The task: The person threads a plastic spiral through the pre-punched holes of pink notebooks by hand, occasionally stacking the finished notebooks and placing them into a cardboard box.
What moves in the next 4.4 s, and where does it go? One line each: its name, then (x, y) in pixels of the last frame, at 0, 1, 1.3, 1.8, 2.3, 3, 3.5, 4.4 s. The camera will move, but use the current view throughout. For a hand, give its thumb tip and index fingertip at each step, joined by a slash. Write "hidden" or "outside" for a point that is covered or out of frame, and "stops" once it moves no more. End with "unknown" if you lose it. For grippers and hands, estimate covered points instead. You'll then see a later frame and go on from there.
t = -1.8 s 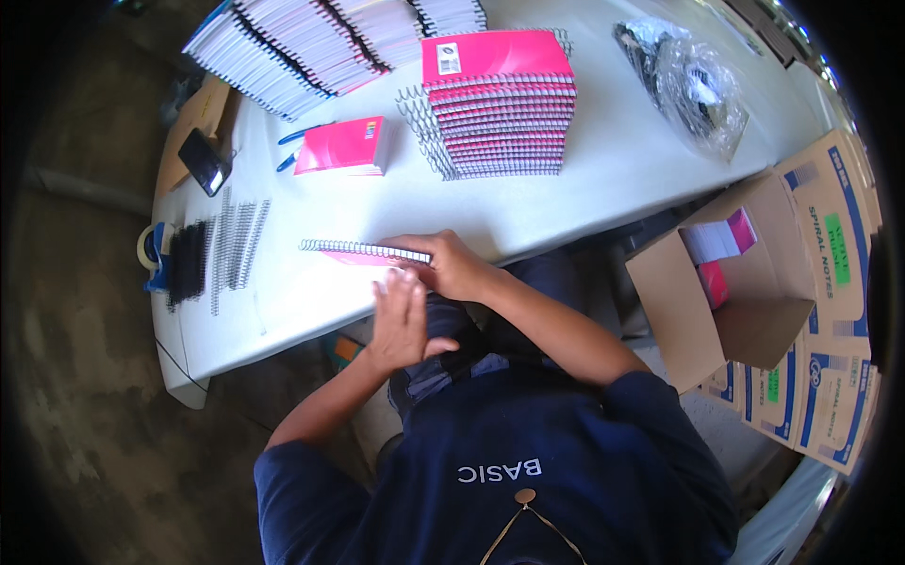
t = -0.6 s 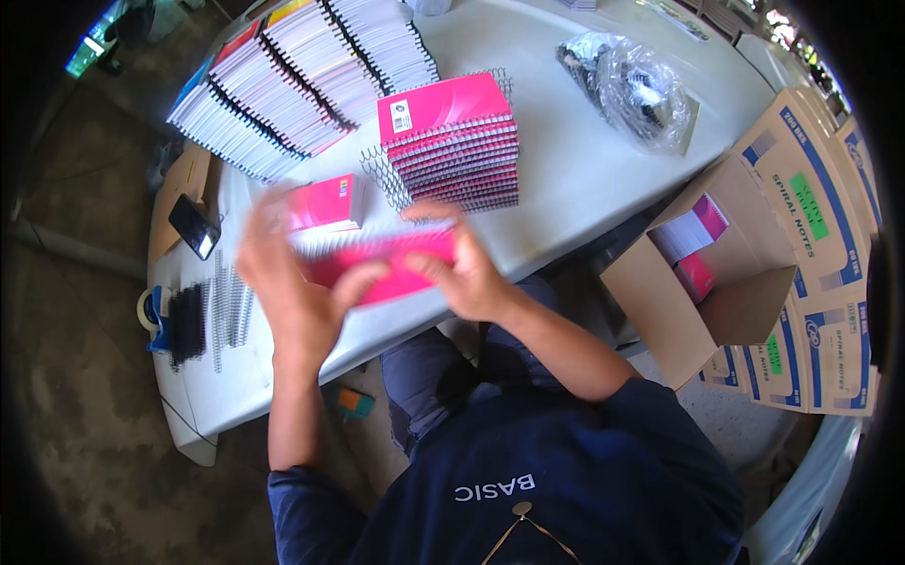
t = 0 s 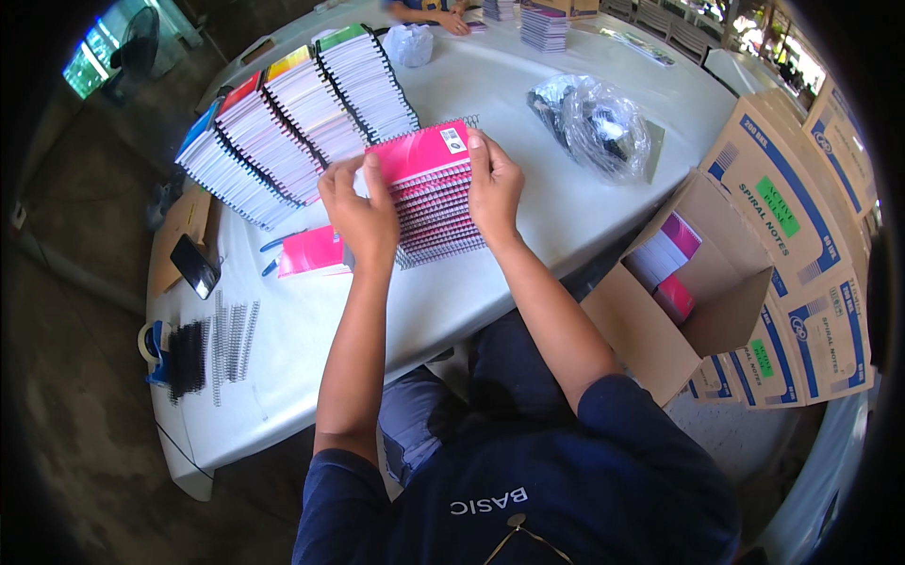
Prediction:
pink notebook: (311, 250) (356, 324) (352, 314) (371, 304) (368, 304) (368, 306) (367, 307) (372, 317)
black spiral coil: (249, 339) (249, 339) (249, 339) (249, 339) (250, 311) (294, 315) (289, 333) (338, 313)
left hand: (387, 156)/(376, 159) (351, 355)/(356, 337) (303, 329)/(322, 303) (358, 321)/(345, 301) (264, 317)/(266, 319) (321, 312)/(313, 296) (316, 312)/(316, 309) (326, 342)/(322, 310)
right hand: (479, 138)/(475, 132) (405, 256)/(367, 294) (383, 294)/(371, 286) (384, 308)/(370, 290) (389, 300)/(368, 290) (385, 303)/(369, 291) (380, 309)/(367, 297) (386, 322)/(361, 308)

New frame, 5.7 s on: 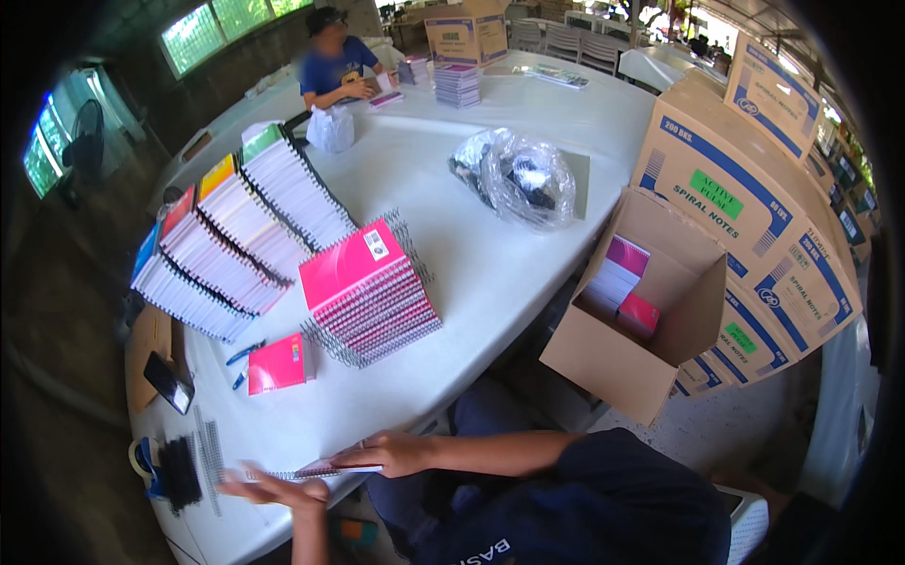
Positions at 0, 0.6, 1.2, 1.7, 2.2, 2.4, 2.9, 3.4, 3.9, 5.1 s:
pink notebook: (339, 468) (353, 456) (344, 437) (339, 438) (347, 317) (348, 256) stops
pink notebook: (277, 364) (277, 364) (277, 364) (277, 364) (277, 364) (277, 364) (277, 364) (318, 416) (337, 391) (345, 410)
black spiral coil: (276, 475) (295, 456) (315, 437) (315, 437) (341, 320) (352, 278) stops
left hand: (357, 486)/(284, 474) (379, 455)/(306, 430) (354, 434)/(348, 418) (355, 428)/(352, 417) (309, 350)/(288, 335) (341, 287)/(320, 282) (286, 297)/(287, 294) (288, 425)/(296, 409) (303, 428)/(283, 400) (234, 443)/(221, 447)
right hand: (368, 464)/(334, 460) (360, 460)/(333, 452) (347, 439)/(343, 432) (350, 436)/(346, 431) (364, 322)/(358, 295) (403, 250)/(385, 232) (408, 258)/(410, 224) (357, 446)/(326, 429) (352, 389)/(346, 383) (358, 402)/(340, 390)

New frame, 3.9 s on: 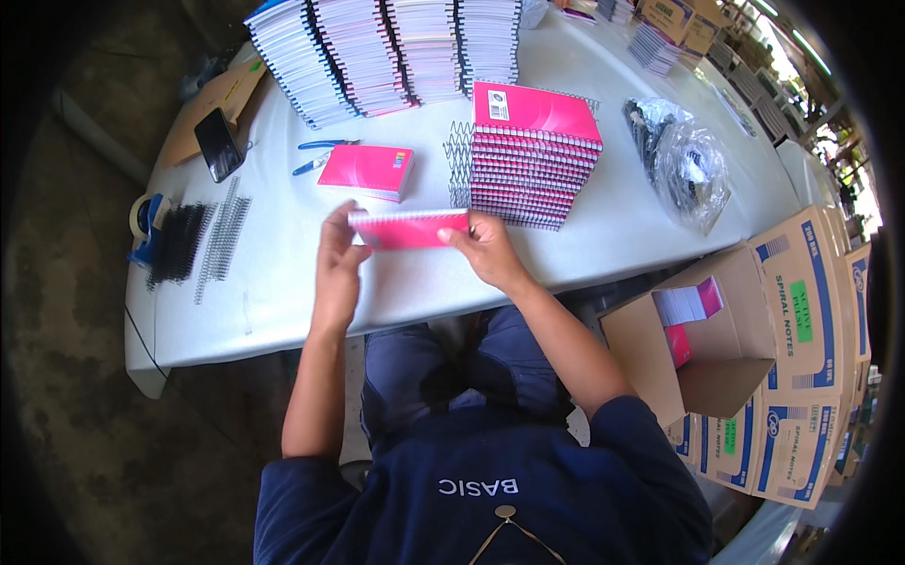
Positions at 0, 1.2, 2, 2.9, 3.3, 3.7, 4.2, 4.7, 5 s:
pink notebook: (410, 230) (416, 250) (423, 243) (416, 245) (419, 245) stops
black spiral coil: hidden hidden (378, 275) (271, 224) (249, 225) (306, 226) stops
left hand: (358, 249)/(350, 209) (252, 235)/(235, 235) (391, 285)/(377, 253) (284, 232)/(262, 213) (256, 228)/(246, 232) (311, 227)/(300, 230) stops
right hand: (433, 236)/(429, 226) (428, 252)/(416, 230) stops

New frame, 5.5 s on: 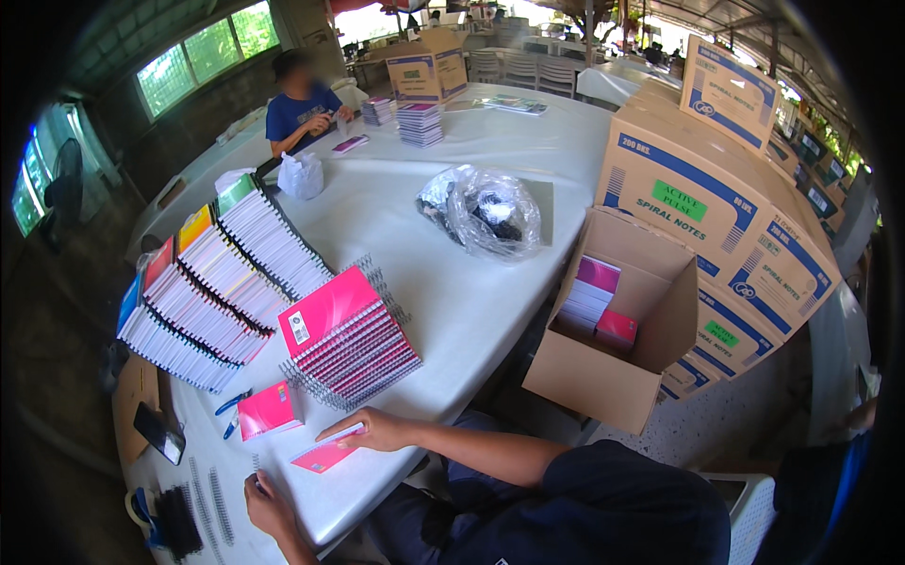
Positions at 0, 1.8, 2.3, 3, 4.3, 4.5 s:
black spiral coil: (259, 473) (259, 472) (259, 472) (286, 469) stops
left hand: (259, 474)/(257, 479) (258, 474)/(258, 480) (258, 474)/(259, 480) (280, 471)/(289, 479) (302, 472)/(291, 459) (306, 476)/(293, 464)

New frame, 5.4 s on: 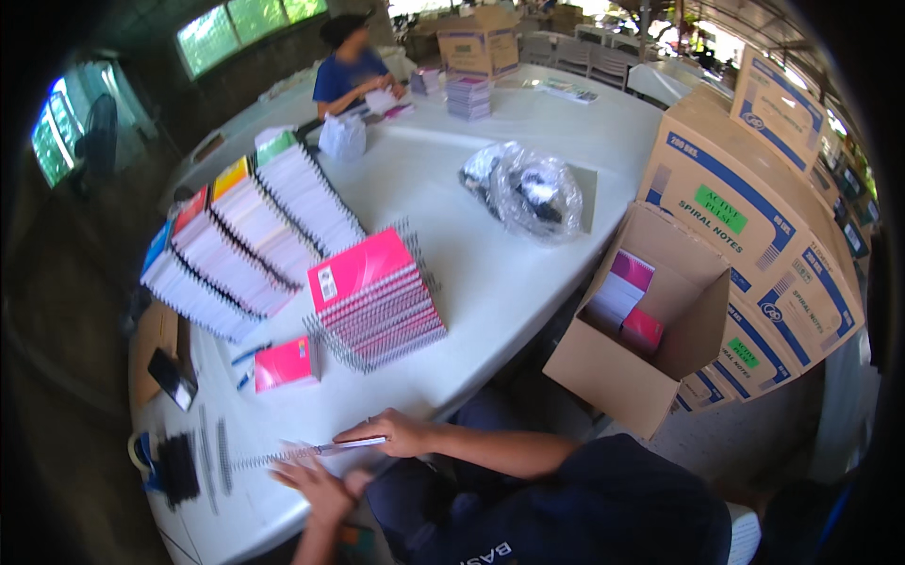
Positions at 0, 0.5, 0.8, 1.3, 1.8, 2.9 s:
pink notebook: (349, 445) (353, 448) (337, 453) (336, 448) (336, 443) (371, 445)
black spiral coil: (280, 456) (299, 452) (302, 449) (298, 470) (313, 445) (330, 446)
left hand: (355, 468)/(286, 449) (398, 488)/(346, 456) (400, 485)/(339, 449) (375, 453)/(309, 431) (350, 443)/(346, 422) (368, 431)/(360, 429)
right hand: (367, 445)/(337, 436) (367, 450)/(338, 444) (359, 457)/(331, 448) (355, 462)/(330, 449) (342, 446)/(333, 439) (361, 440)/(348, 434)

